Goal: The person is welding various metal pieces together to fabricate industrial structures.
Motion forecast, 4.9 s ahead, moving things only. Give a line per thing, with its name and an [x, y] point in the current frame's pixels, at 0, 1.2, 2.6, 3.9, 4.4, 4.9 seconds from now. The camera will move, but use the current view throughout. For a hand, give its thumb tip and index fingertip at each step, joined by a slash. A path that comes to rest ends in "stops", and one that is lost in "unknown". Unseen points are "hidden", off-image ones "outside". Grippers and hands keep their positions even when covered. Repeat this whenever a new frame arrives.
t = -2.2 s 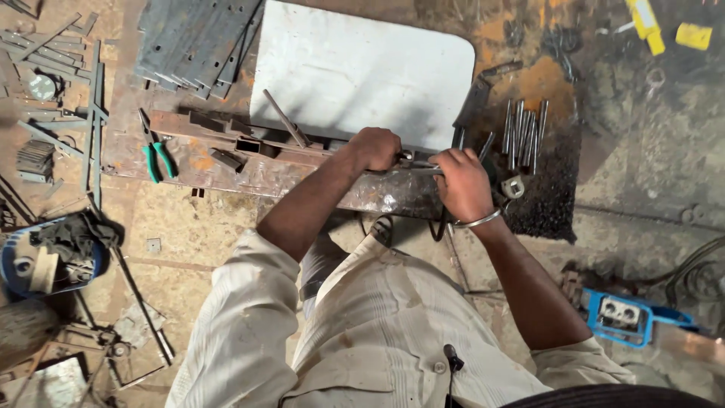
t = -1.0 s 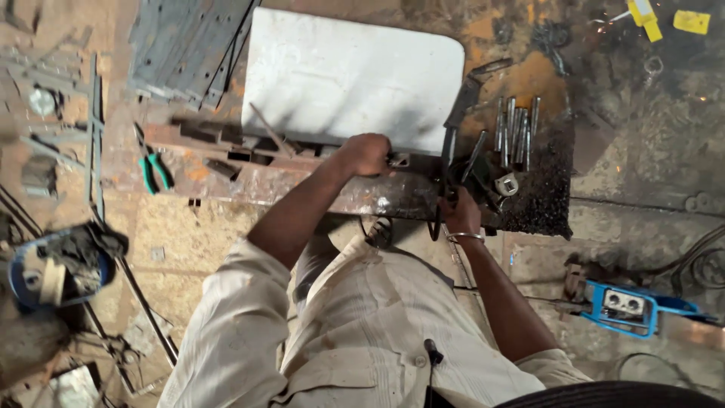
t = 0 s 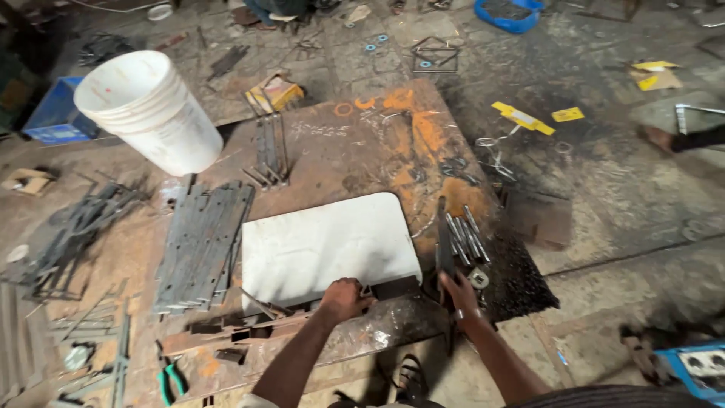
black MIG welding torch: [444, 255] [412, 363] [409, 360] [410, 356] [432, 370] [507, 392]
left hand: [375, 303]/[355, 301] [373, 301]/[363, 296] [375, 303]/[368, 297] [378, 301]/[371, 298] [387, 305]/[371, 299] [383, 305]/[366, 300]
right hand: [443, 277]/[443, 284] [405, 379]/[418, 374] [399, 366]/[409, 374] [402, 363]/[415, 370] [430, 378]/[430, 382] outside/[489, 395]

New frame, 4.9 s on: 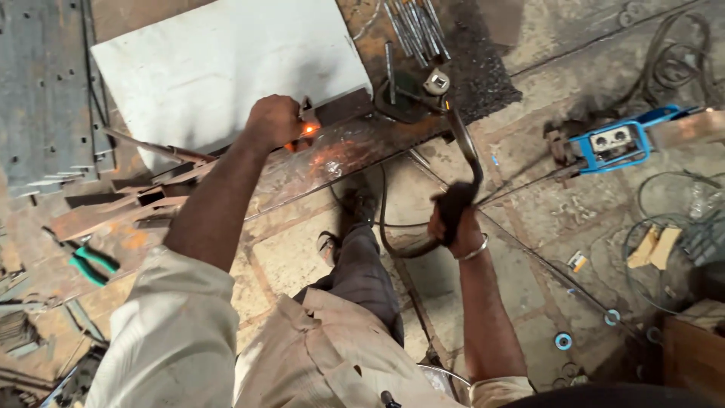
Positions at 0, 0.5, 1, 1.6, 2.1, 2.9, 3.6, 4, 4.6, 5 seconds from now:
black MIG welding torch: [462, 190] [491, 102] [489, 111] [355, 188] [338, 192] [333, 188] [335, 187] [384, 167] [353, 181] [330, 198]
left hand: [313, 133]/[291, 132] [306, 130]/[295, 127] [305, 130]/[293, 130] [307, 128]/[292, 129] [303, 129]/[292, 126] stops
right hand: [477, 207]/[433, 201] [494, 110]/[486, 138] [495, 112]/[486, 136] [354, 198]/[365, 196] [335, 200]/[350, 199] [331, 193]/[346, 189] [330, 195]/[346, 191] [385, 178]/[392, 183] [347, 183]/[361, 184] [329, 202]/[344, 200]

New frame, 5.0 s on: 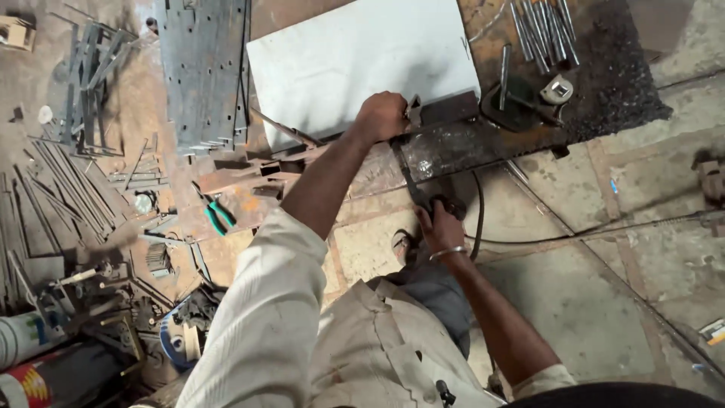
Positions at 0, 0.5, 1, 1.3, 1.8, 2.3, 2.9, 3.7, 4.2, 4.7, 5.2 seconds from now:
black MIG welding torch: [420, 201] [445, 194] [421, 193] [448, 191] [433, 198] [536, 204] [484, 217] [435, 189] [432, 184] [427, 179] [428, 180]
right hand: [419, 205]/[434, 205] [437, 194]/[455, 193] [418, 200]/[433, 201] [437, 196]/[446, 199] [424, 208]/[437, 205] [526, 209]/[521, 218] [480, 228]/[486, 227] [433, 196]/[440, 196] [428, 189]/[440, 189] stops

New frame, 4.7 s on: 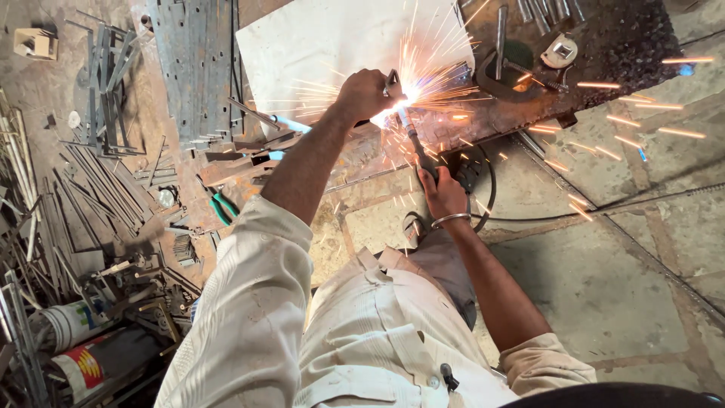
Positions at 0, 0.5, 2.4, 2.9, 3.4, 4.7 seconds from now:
black MIG welding torch: [426, 162] [426, 163] outside hidden hidden [354, 13]
left hand: [403, 101]/[386, 101] [405, 102]/[390, 97] [383, 84]/[377, 77] [401, 61]/[382, 52] [347, 125]/[332, 117] [366, 246]/[369, 252]
right hand: [421, 170]/[434, 175] [421, 170]/[436, 173] outside unknown

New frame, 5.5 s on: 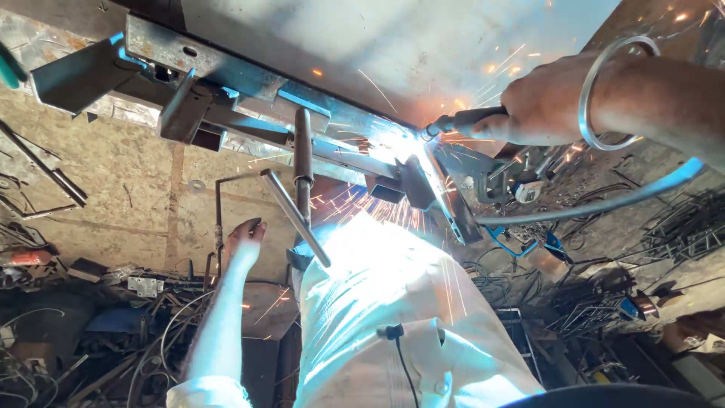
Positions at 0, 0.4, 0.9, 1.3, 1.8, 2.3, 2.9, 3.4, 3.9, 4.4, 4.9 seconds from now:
black MIG welding torch: [480, 121] [488, 116] [490, 117] [490, 116] [498, 116] [504, 119] [519, 127] [517, 133] [522, 148] [522, 152] [522, 167]
left hand: [264, 224]/[258, 219] [259, 226]/[253, 221] [257, 225]/[252, 221] [257, 225]/[253, 221] [251, 224]/[244, 225] [251, 225]/[243, 224] [251, 223]/[244, 220] [253, 225]/[246, 220] [253, 222]/[245, 217] [254, 224]/[247, 218] [259, 224]/[251, 219]
right hand: [476, 133]/[544, 136] [495, 126]/[567, 131] [495, 126]/[577, 129] [494, 124]/[564, 128] [509, 124]/[560, 123] [514, 127]/[541, 123] [522, 133]/[551, 146] [519, 137]/[543, 158] [527, 149]/[543, 172] [525, 153]/[527, 175] [528, 166]/[533, 195]

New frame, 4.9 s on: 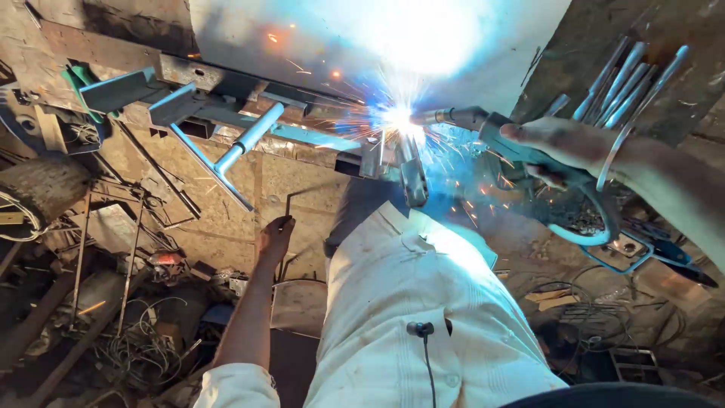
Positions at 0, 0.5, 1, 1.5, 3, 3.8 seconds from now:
black MIG welding torch: [503, 134] [498, 153] [495, 161] [489, 170] [461, 189] [448, 201]
left hand: [292, 220]/[288, 217] [290, 222]/[287, 219] [288, 222]/[283, 219] [283, 229]/[278, 224] [240, 244]/[235, 235] [217, 259]/[211, 250]
right hand: [502, 130]/[527, 165] [502, 152]/[518, 186] [498, 162]/[504, 190] [495, 170]/[494, 193] [460, 199]/[454, 209] [449, 208]/[442, 210]

